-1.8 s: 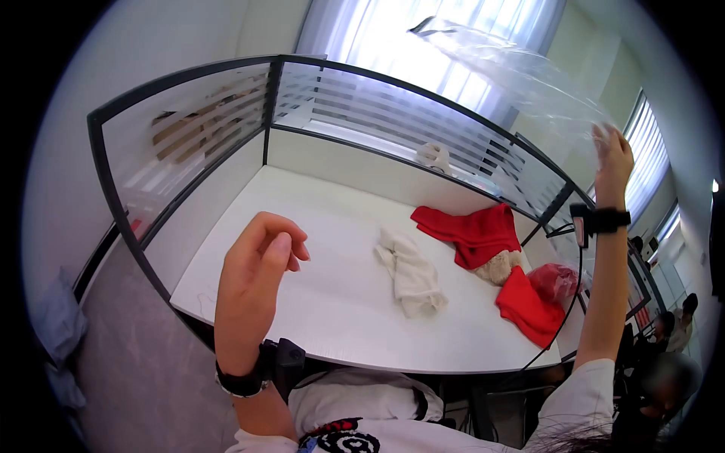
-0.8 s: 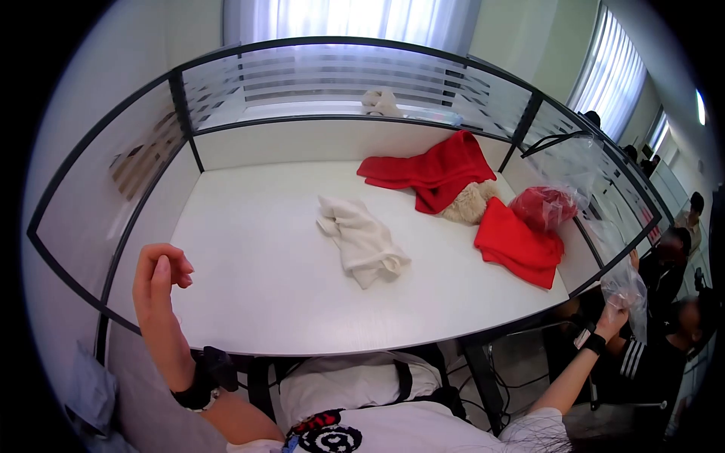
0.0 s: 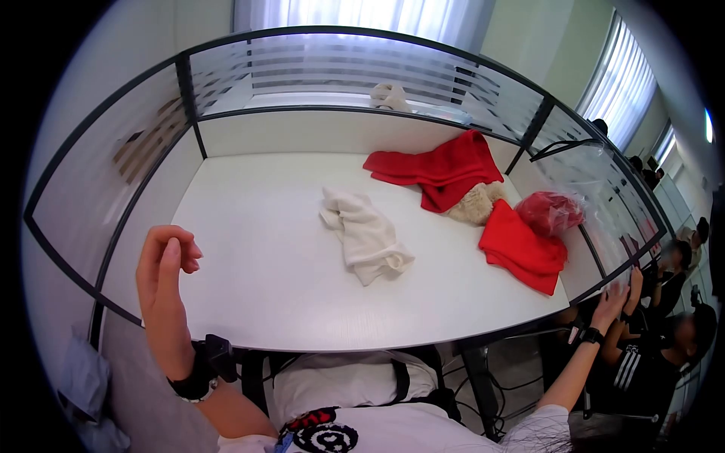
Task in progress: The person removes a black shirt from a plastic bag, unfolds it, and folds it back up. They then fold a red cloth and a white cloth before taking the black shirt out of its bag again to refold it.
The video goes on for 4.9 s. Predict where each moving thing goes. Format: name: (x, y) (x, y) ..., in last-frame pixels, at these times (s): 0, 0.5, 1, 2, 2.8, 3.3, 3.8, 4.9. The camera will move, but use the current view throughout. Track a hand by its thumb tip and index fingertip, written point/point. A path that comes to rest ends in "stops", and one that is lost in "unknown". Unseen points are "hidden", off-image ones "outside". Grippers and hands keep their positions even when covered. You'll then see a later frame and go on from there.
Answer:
white cloth: (366, 236) (366, 236) (366, 236) (398, 189) (413, 180) (393, 185) (351, 187) (354, 221)
left hand: (173, 235)/(188, 240) (180, 236)/(195, 238) (182, 242)/(197, 242) (379, 155)/(378, 145) (386, 152)/(386, 153) (372, 132)/(365, 139) (354, 117)/(349, 121) (331, 138)/(329, 133)
right hand: (625, 289)/(621, 279) (597, 262)/(593, 266) (335, 231)/(360, 208) (427, 137)/(415, 129) (440, 140)/(434, 127) (435, 151)/(420, 126) (415, 163)/(385, 146) (401, 161)/(394, 150)

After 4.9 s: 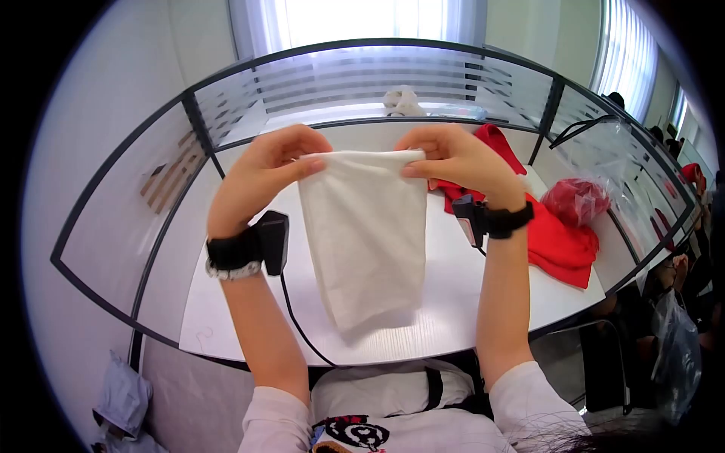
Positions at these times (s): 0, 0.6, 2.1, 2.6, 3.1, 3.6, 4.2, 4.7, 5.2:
white cloth: (365, 238) (375, 263) (382, 191) (393, 188) (393, 190) (392, 190) (390, 190) (393, 183) (659, 149)
left hand: (328, 160)/(328, 155) (349, 206)/(350, 208) (341, 173)/(341, 182) (369, 194)/(367, 198) (372, 199)/(368, 204) (351, 184)/(350, 191) (301, 187)/(301, 186) (296, 181)/(298, 190) (303, 189)/(305, 198)
right hand: (404, 171)/(398, 161) (397, 213)/(400, 213) (392, 176)/(380, 174) (402, 174)/(393, 170) (400, 176)/(391, 173) (402, 176)/(392, 172) (402, 176)/(392, 171) (400, 163)/(394, 163) (649, 176)/(659, 153)

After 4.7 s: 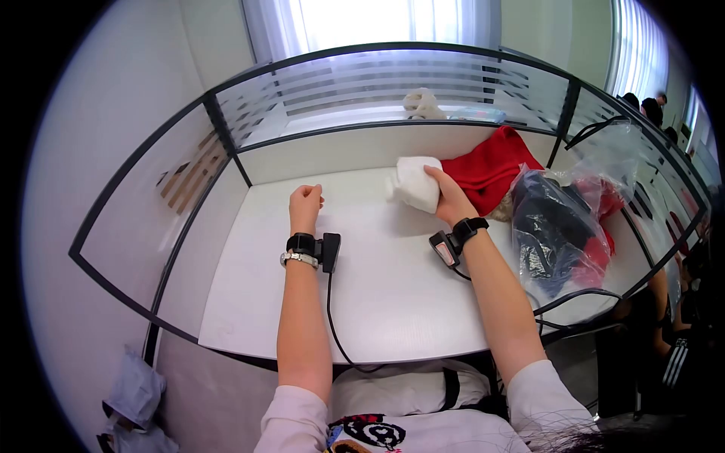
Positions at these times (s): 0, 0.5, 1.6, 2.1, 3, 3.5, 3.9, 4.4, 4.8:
white cloth: (415, 183) (667, 145) (676, 274) hidden hidden hidden hidden hidden hidden
clear plastic bag with black zip: (558, 236) (558, 236) (558, 236) (558, 236) (558, 236) (554, 230) (536, 233) (422, 245) (398, 207)
black T-shirt with colorful print: (551, 224) (551, 224) (551, 224) (551, 224) (551, 224) (542, 218) (507, 220) (349, 262) (357, 287)
left hand: (319, 181)/(321, 190) (326, 189)/(328, 198) (325, 192)/(327, 201) (325, 191)/(327, 200) (325, 191)/(327, 199) (325, 191)/(327, 199) (327, 190)/(330, 198) (373, 208)/(386, 203) (320, 185)/(324, 179)
right hand: (422, 164)/(415, 164) (660, 172)/(670, 149) (665, 278)/(660, 269) (605, 329)/(603, 331) (581, 267)/(591, 241) (543, 250)/(562, 201) (552, 243)/(553, 207) (459, 237)/(440, 203) (493, 259)/(474, 233)

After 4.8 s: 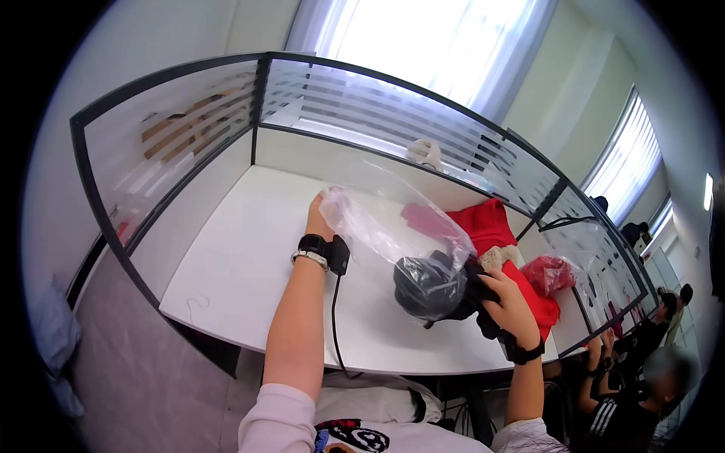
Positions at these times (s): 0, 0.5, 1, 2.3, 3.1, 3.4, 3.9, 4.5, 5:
clear plastic bag with black zip: (402, 238) (381, 190) (541, 291) (607, 314) (623, 330) stops
black T-shirt with colorful print: (444, 289) (485, 301) (485, 301) (485, 301) (417, 248) (477, 261) (493, 267) (489, 275) (486, 271)
left hand: (337, 192)/(341, 188) (337, 175)/(339, 166) (468, 307)/(489, 311) (438, 249)/(433, 243) (349, 197)/(330, 191) (413, 250)/(405, 225) (419, 243)/(414, 231) (406, 245)/(409, 246) (382, 214)/(394, 207)
right hand: (484, 299)/(475, 276) (504, 315)/(512, 282) (508, 301)/(504, 270) (612, 336)/(615, 328) (464, 242)/(456, 242) (435, 248)/(431, 247) (432, 260)/(431, 264) (433, 270)/(430, 272) (444, 251)/(447, 252)

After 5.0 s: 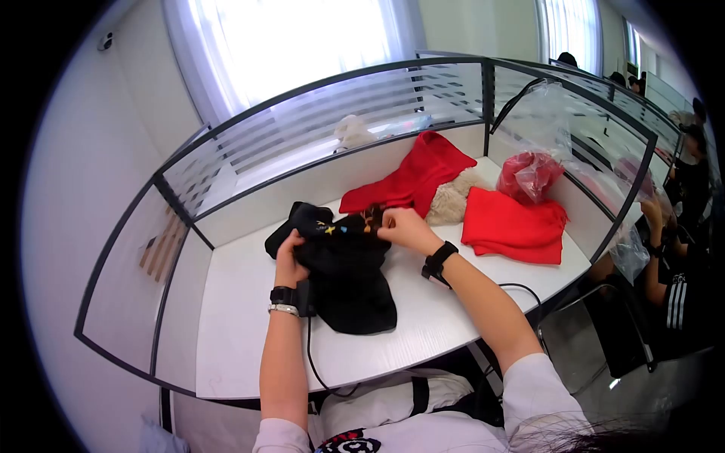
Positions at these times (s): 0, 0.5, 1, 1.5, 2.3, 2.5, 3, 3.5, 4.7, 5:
black T-shirt with colorful print: (342, 266) (362, 260) (352, 268) (346, 268) (345, 272) (351, 271) (360, 252) (361, 254) (207, 180) (206, 180)
left hand: (301, 235)/(310, 220) (323, 241)/(328, 234) (329, 245)/(330, 229) (332, 220)/(330, 228) (352, 235)/(347, 225) (348, 230)/(343, 213) (324, 232)/(323, 216) (322, 246)/(339, 229) (98, 137)/(99, 139) (67, 120)/(85, 110)
right hand: (381, 229)/(387, 227) (397, 214)/(398, 202) (357, 237)/(355, 219) (373, 233)/(368, 219) (351, 241)/(351, 213) (358, 233)/(369, 227) (353, 282)/(343, 272) (360, 298)/(341, 297) outside unknown

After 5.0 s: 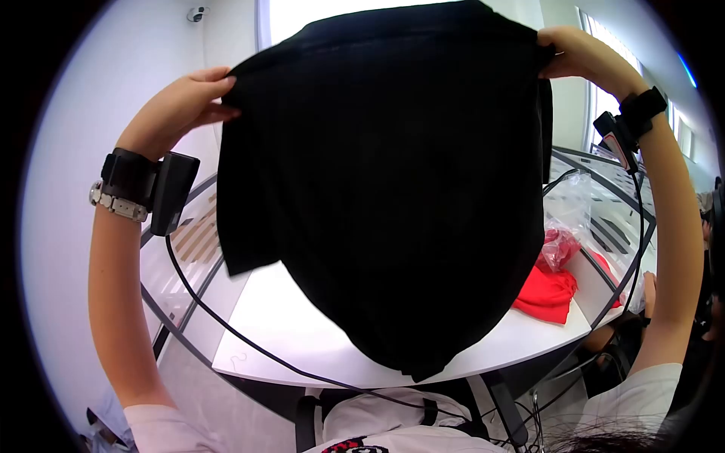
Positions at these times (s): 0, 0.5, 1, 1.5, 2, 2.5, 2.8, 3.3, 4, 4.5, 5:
black T-shirt with colorful print: (385, 181) (382, 152) (390, 197) (386, 187) (350, 132) (362, 171) (354, 200) (371, 267) (373, 313) stops
left hand: (233, 72)/(240, 74) (195, 14)/(215, 11) (235, 83)/(230, 98) (216, 63)/(247, 63) unknown
right hand: (541, 36)/(534, 41) outside/(533, 13) (536, 57)/(550, 69) (534, 29)/(512, 32) unknown

